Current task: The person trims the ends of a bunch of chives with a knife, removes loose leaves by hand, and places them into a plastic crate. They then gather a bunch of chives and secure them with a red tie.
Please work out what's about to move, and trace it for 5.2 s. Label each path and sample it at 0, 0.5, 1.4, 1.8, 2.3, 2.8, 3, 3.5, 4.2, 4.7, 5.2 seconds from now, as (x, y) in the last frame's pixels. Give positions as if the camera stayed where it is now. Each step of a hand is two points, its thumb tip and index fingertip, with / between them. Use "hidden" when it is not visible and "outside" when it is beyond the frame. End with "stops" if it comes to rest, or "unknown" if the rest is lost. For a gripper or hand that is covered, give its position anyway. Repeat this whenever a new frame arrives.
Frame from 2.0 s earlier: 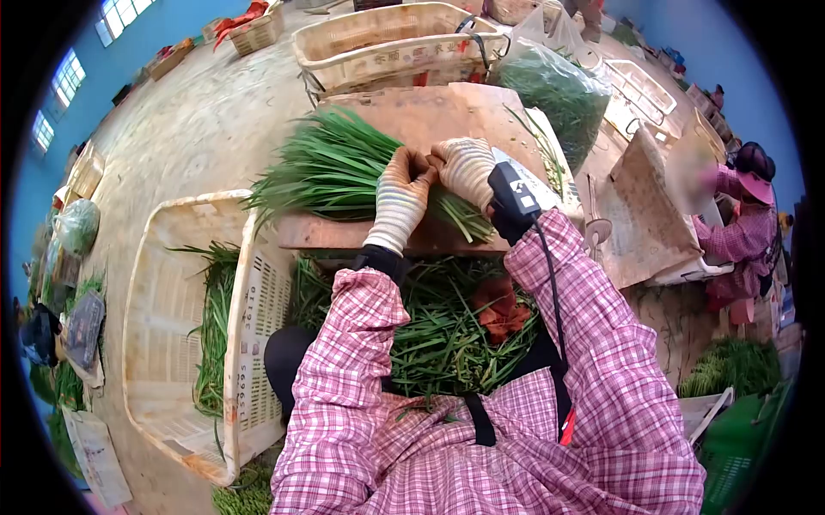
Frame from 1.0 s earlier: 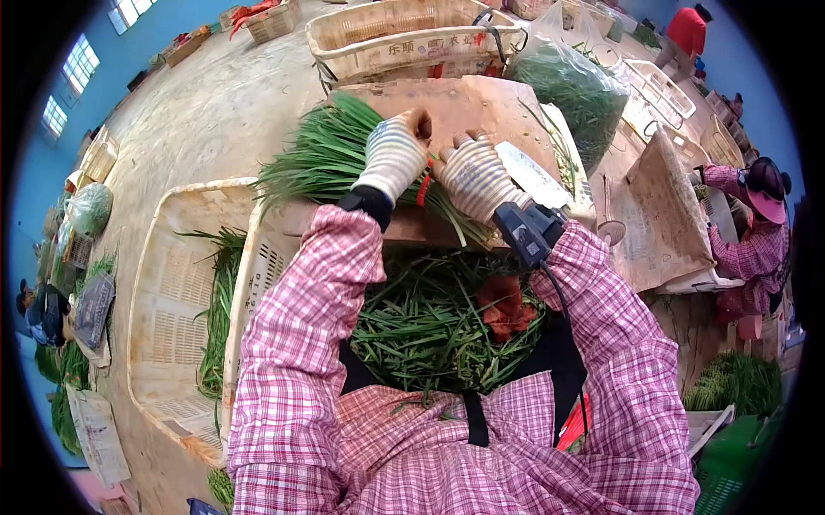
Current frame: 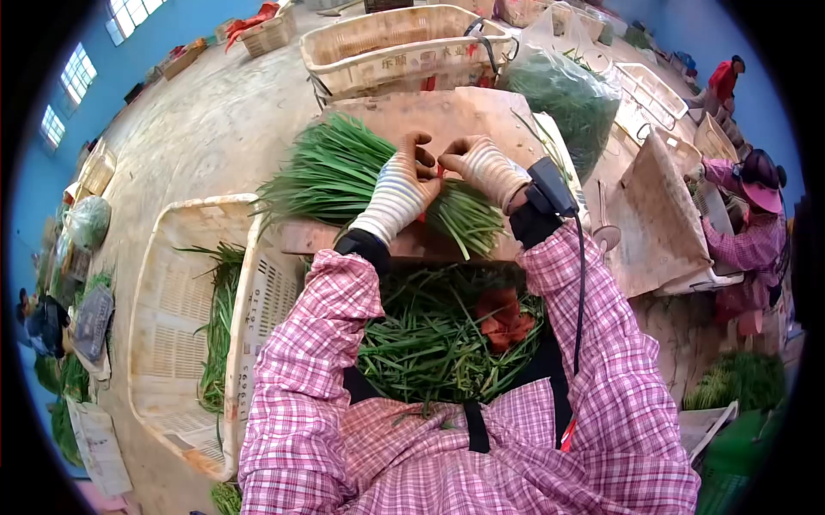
bunch of green chives: (363, 179) (360, 178) (360, 176) (360, 178) (374, 177) (387, 177) (384, 173) (375, 182) (374, 187) (380, 193) (384, 187)
red tie ribbon: (438, 175) (425, 200) (434, 185) (430, 189) (432, 185) (424, 211) (420, 194) hidden hidden hidden hidden
black-handled cleaver knife: (526, 192) (526, 192) (526, 192) (526, 192) (526, 192) (540, 193) (553, 182) (556, 191) (509, 191) (502, 184) (502, 176)
left hand: (441, 181)/(430, 142) (429, 186)/(439, 173) (434, 186)/(433, 146) (429, 173)/(424, 147) (423, 197)/(434, 146) (453, 225)/(475, 165) (453, 199)/(458, 141) (466, 216)/(455, 177) stops
right hand: (441, 161)/(446, 162) (435, 181)/(436, 178) (455, 152)/(449, 147) (447, 171)/(451, 166) (505, 161)/(504, 157) (549, 226)/(555, 200) (552, 220)/(556, 197) (534, 236)/(543, 223) (512, 236)/(521, 243) (507, 231)/(514, 240) (502, 235)/(506, 236)

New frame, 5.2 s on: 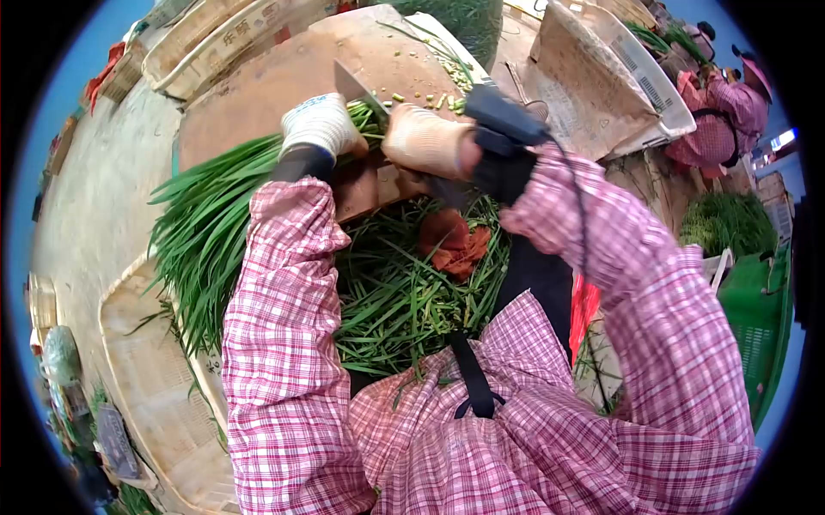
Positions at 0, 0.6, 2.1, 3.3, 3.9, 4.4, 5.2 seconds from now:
bunch of green chives: (255, 174) (252, 182) (245, 195) (241, 198) (225, 193) (266, 246) (313, 272)
red tie ribbon: hidden (317, 182) hidden (303, 155) (276, 154) (355, 285) (415, 331)
black-handled cleaver knife: (366, 100) (444, 98) (398, 76) (404, 117) stops
left hand: (362, 155)/(335, 119) (366, 167)/(341, 103) (360, 181)/(313, 106) (318, 198)/(290, 128) (220, 240)/(172, 197) (321, 317)/(347, 271) (333, 354)/(342, 280)
right hand: (407, 162)/(414, 162) (460, 143)/(461, 145) (419, 118)/(431, 105) (383, 144)/(370, 117) (329, 161)/(313, 125) (417, 280)/(392, 300) (438, 352)/(390, 313)

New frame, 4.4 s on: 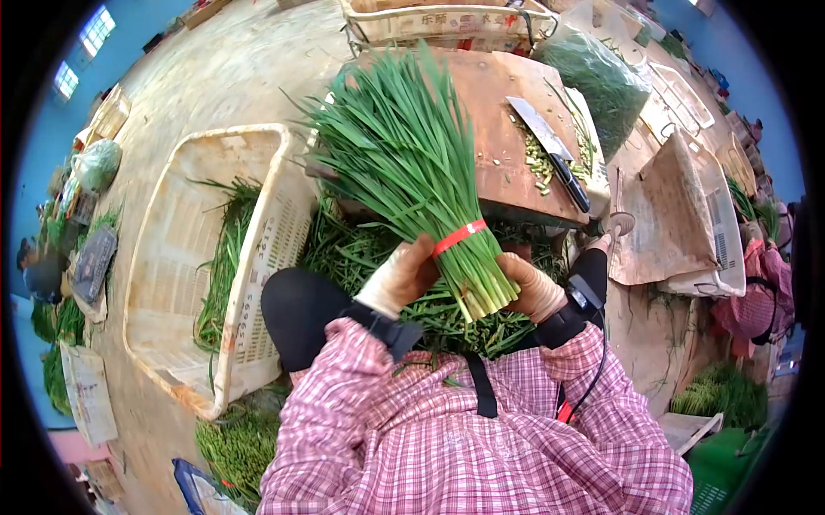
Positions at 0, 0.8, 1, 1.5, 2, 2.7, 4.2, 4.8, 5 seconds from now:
bunch of green chives: (415, 167) (457, 194) (426, 210) (415, 218) (404, 214) (393, 210) (431, 213) (425, 221) (429, 223)
red tie ribbon: (459, 236) (491, 286) (468, 296) (463, 299) (448, 285) (431, 281) (469, 298) (467, 312) (466, 315)
left hand: (427, 237)/(457, 224) (430, 259)/(458, 222) (439, 262)/(447, 228) (420, 254)/(436, 226) (417, 255)/(426, 228) (388, 254)/(409, 225) (426, 250)/(434, 231) (433, 255)/(437, 232) (438, 259)/(441, 239)
right hand: (504, 258)/(472, 268) (503, 307)/(478, 265) (498, 273)/(494, 256) (442, 262)/(441, 251) (476, 372)/(469, 357) (579, 245)/(568, 234) (511, 188)/(536, 165) (431, 226)/(428, 210) (434, 225)/(428, 208)

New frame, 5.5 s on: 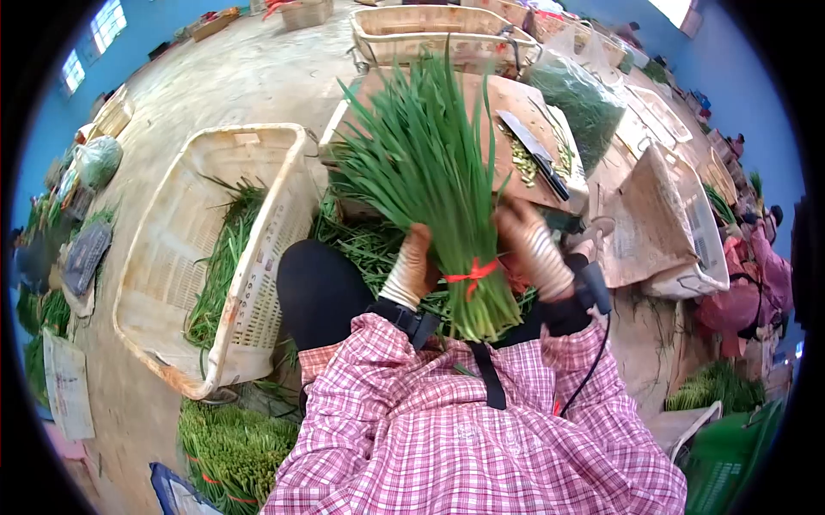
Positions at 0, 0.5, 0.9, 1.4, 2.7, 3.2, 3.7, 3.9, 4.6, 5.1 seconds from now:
bunch of green chives: (441, 183) (428, 185) (421, 190) (414, 181) (427, 192) (384, 181) (405, 180) (407, 178) (425, 188) (434, 189)
red tie ribbon: (473, 273) (469, 279) (466, 280) (467, 268) (478, 275) (450, 238) (467, 258) (469, 260) (470, 274) (481, 275)
left hand: (435, 227)/(458, 212) (461, 234)/(446, 215) (448, 232)/(441, 218) (414, 224)/(436, 206) (436, 221)/(434, 209) (384, 206)/(395, 197) (416, 213)/(408, 199) (423, 216)/(413, 201) (431, 223)/(445, 218) (432, 222)/(435, 208)
right hand: (495, 214)/(498, 194) (409, 161)/(432, 156) (424, 131)/(423, 136) (478, 216)/(468, 191) (467, 197)/(470, 189) (543, 203)/(542, 186) (464, 157)/(456, 134) (452, 161)/(451, 146) (455, 167)/(456, 142) (480, 179)/(473, 172)

